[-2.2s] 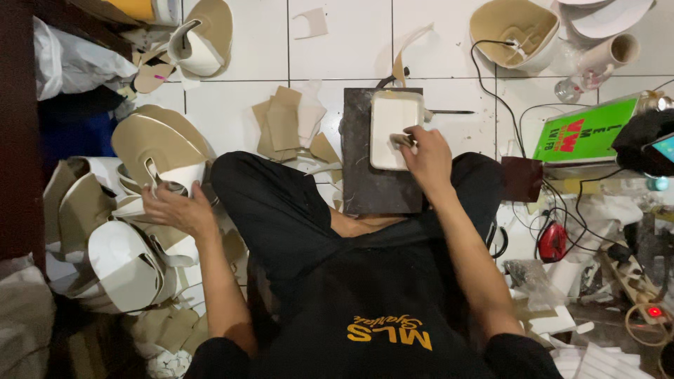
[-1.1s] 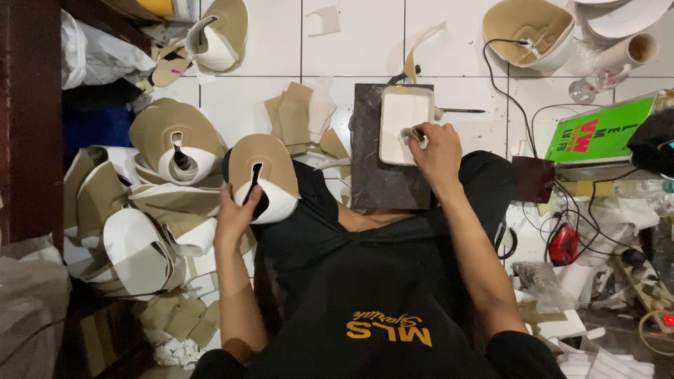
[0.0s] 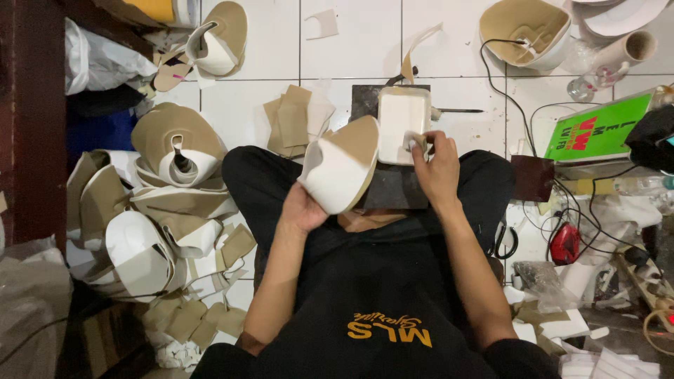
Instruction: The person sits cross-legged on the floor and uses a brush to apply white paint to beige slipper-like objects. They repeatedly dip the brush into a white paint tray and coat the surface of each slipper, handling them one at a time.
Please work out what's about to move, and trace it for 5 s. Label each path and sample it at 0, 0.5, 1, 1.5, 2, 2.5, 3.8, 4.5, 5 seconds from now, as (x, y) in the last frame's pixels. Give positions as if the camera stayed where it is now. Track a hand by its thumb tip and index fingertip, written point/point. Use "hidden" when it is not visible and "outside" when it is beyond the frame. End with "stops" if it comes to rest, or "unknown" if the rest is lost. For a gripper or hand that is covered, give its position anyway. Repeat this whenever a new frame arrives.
small tan applicator brush: (416, 141) (414, 154) (412, 153) (412, 155) (421, 139) (387, 136) (357, 205) (392, 160) (389, 160)
beige and white slipper upper: (341, 165) (305, 146) (314, 179) (305, 153) (313, 139) (331, 142) (341, 154) (345, 158) (339, 157)
left hand: (300, 169)/(329, 168) (291, 164)/(289, 133) (308, 170)/(322, 160) (307, 178)/(302, 156) (327, 161)/(320, 137) (354, 170)/(346, 147) (346, 153)/(377, 152) (350, 177)/(367, 170) (343, 164)/(358, 149)
right hand: (418, 151)/(427, 143) (411, 166)/(421, 159) (408, 164)/(419, 156) (408, 166)/(418, 158) (424, 153)/(428, 139) (383, 147)/(381, 135) (365, 209)/(357, 210) (401, 159)/(392, 157) (394, 164)/(391, 162)

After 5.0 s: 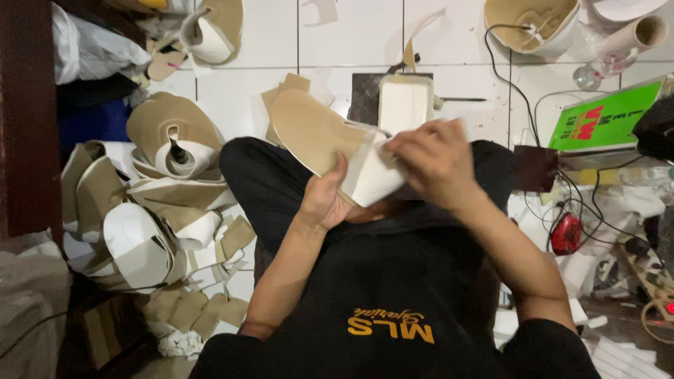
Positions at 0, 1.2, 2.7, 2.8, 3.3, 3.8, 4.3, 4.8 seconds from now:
small tan applicator brush: (390, 154) (408, 116) (378, 164) (373, 146) (385, 176) (388, 163) (398, 166) (419, 136)
beige and white slipper upper: (339, 151) (331, 144) (361, 145) (365, 150) (341, 131) (340, 142) (347, 148) (354, 156)
left hand: (342, 158)/(358, 143) (330, 179)/(329, 144) (364, 182)/(377, 170) (367, 182)/(381, 167) (356, 168)/(355, 135) (378, 199)/(375, 166) (371, 211)/(375, 176) (371, 222)/(385, 190)
right hand: (395, 158)/(392, 156) (413, 127)/(413, 118) (389, 167)/(378, 169) (376, 146)/(368, 146) (397, 182)/(385, 173) (390, 164)/(395, 164) (405, 169)/(406, 165) (421, 142)/(419, 136)

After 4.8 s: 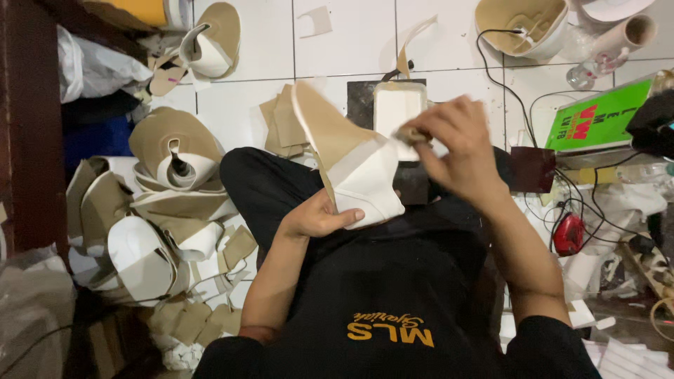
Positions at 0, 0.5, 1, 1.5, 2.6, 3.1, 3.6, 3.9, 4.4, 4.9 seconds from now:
small tan applicator brush: (410, 136) (386, 158) (404, 151) (399, 144) (407, 148) (424, 135) (384, 156) (378, 147) (378, 153) (380, 158)
beige and white slipper upper: (348, 158) (345, 155) (346, 165) (340, 164) (323, 141) (345, 135) (353, 147) (353, 142) (346, 144) (348, 154)
left hand: (367, 223)/(379, 191) (356, 179)/(353, 149) (370, 185)/(361, 156) (351, 165)/(344, 141) (320, 156)/(318, 129) (354, 150)/(352, 127) (349, 148)/(364, 135) (335, 137)/(366, 119) (319, 138)/(359, 118) (323, 151)/(357, 134)
right hand: (412, 141)/(409, 136) (394, 163)/(386, 161) (396, 151)/(402, 147) (394, 142)/(397, 141) (407, 159)/(410, 149) (415, 142)/(421, 132) (388, 159)/(379, 156) (381, 157)/(379, 148) (383, 157)/(377, 148) (385, 165)/(385, 162)

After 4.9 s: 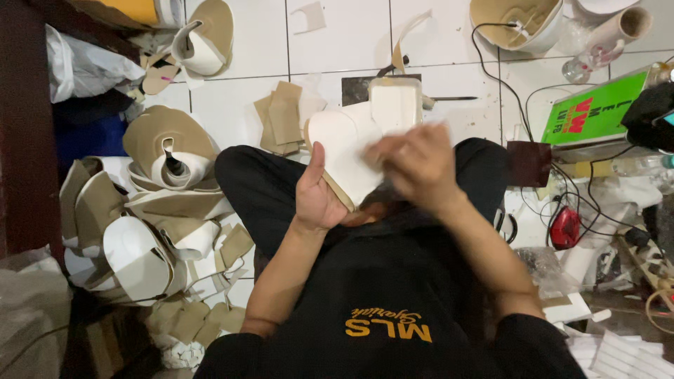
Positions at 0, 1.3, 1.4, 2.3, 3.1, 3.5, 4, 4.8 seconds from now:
small tan applicator brush: (375, 157) (379, 142) (383, 138) (374, 167) (406, 122) (410, 145) (359, 145) (364, 165)
beige and white slipper upper: (343, 153) (342, 161) (349, 169) (349, 157) (339, 187) (341, 168) (341, 190) (337, 192)
left hand: (318, 151)/(352, 133) (325, 169)/(346, 152) (358, 196)/(358, 161) (320, 148)/(374, 135) (328, 172)/(350, 167) (325, 150)/(345, 145) (350, 154)/(367, 161) (345, 153)/(358, 160)
right hand: (380, 163)/(380, 160) (376, 152)/(377, 144) (383, 146)/(382, 138) (371, 177)/(376, 167) (404, 138)/(410, 129) (407, 158)/(414, 149) (369, 148)/(358, 145) (366, 167)/(363, 166)

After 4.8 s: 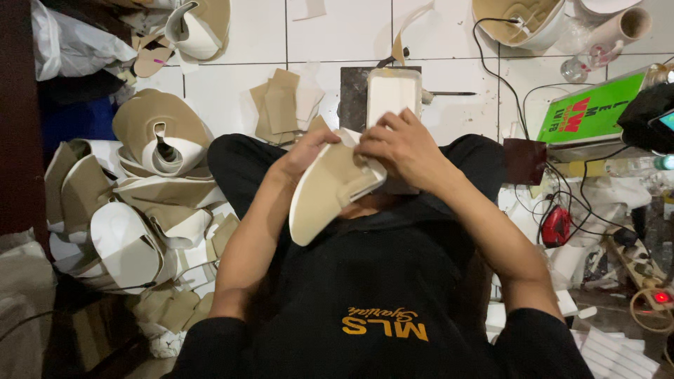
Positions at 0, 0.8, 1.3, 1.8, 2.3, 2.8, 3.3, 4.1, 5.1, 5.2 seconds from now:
small tan applicator brush: (362, 157) (367, 146) (373, 155) (366, 157) (352, 166) (386, 149) (399, 152) (399, 157) (365, 145) (365, 153)
beige and white slipper upper: (333, 184) (337, 166) (344, 168) (349, 172) (357, 166) (349, 170) (342, 170) (348, 171) (361, 174) (360, 174)
left hand: (342, 144)/(356, 152) (331, 146)/(345, 148) (335, 159)/(346, 155) (341, 174)/(345, 164) (352, 178)/(368, 164) (338, 179)/(342, 166) (328, 167)/(328, 152) (336, 181)/(336, 162) (363, 190)/(372, 172) (359, 189)/(365, 172)
right hand: (364, 159)/(361, 158) (364, 153)/(366, 146) (379, 160)/(377, 157) (373, 166)/(369, 160) (360, 171)/(355, 167) (390, 159)/(387, 153) (410, 160)/(397, 156) (406, 163)/(397, 156) (372, 154)/(367, 143) (373, 160)/(367, 155)

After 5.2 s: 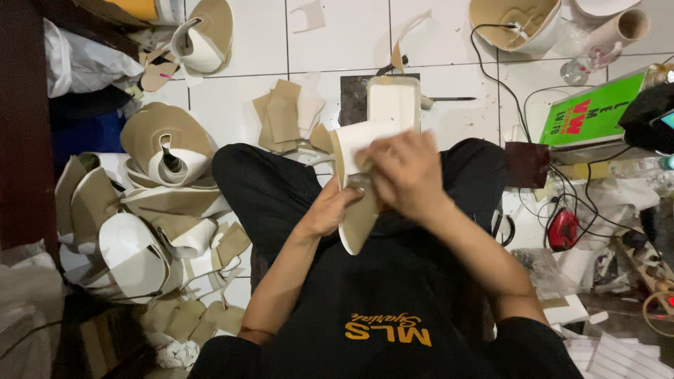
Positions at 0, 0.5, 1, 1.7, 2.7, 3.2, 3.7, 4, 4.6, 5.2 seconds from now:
small tan applicator brush: (364, 160) (393, 143) (383, 137) (411, 132) (418, 134) (408, 138) (403, 147) (399, 154) (410, 123) (396, 117)
beige and white slipper upper: (360, 181) (353, 177) (350, 161) (271, 86) (268, 40) (259, 27) (258, 35) stops
beige and white slipper upper: (168, 144) (168, 144) (168, 144) (168, 144) (168, 144) (168, 144) (164, 144) (162, 143) (216, 174) (265, 190)
left hand: (360, 196)/(366, 179) (345, 184)/(352, 160) (329, 155)/(346, 140) (261, 90)/(271, 74) (258, 75)/(247, 68) (259, 59)/(249, 47) (190, 170)/(153, 165) (200, 177)/(168, 168) (237, 209)/(227, 213) (255, 203)/(228, 193)
right hand: (372, 167)/(366, 162) (394, 151)/(392, 143) (386, 143)/(380, 135) (407, 138)/(411, 131) (413, 141)/(417, 131) (402, 146)/(406, 135) (399, 157)/(402, 144) (397, 164)/(401, 153) (408, 134)/(412, 122) (397, 127)/(399, 120)

